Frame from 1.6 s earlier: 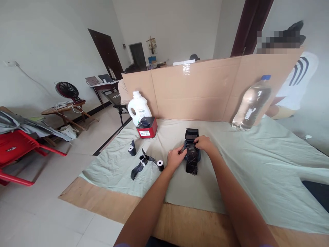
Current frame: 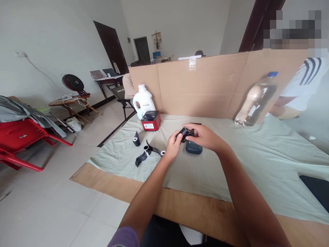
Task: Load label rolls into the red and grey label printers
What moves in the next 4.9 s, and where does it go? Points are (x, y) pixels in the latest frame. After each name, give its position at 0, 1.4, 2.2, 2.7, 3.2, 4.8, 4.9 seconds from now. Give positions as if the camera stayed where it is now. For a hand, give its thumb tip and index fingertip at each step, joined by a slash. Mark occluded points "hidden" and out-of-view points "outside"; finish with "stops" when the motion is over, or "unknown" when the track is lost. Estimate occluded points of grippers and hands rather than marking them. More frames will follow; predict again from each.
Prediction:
dark grey label printer: (194, 145) (194, 145) (194, 145) (195, 145) (194, 145) (199, 140) (209, 138)
black label roll with white core: (184, 133) (158, 139) stops
black label roll with white core: (163, 154) (163, 154) (176, 132) (194, 136) (193, 138) hidden hidden
right hand: (188, 137)/(182, 128) (156, 139)/(158, 136) (175, 133)/(175, 123) (196, 135)/(191, 132) (197, 133)/(199, 128) unknown

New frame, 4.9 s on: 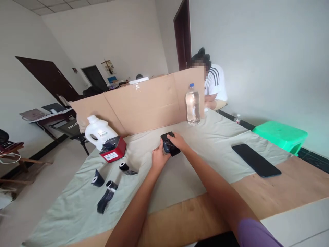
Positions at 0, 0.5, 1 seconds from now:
dark grey label printer: (170, 144) (208, 128) (206, 130)
left hand: (169, 153)/(162, 138) (210, 135)/(201, 124) (210, 145)/(201, 134)
right hand: (167, 135)/(168, 138) (211, 122)/(210, 124) (208, 122)/(211, 118)

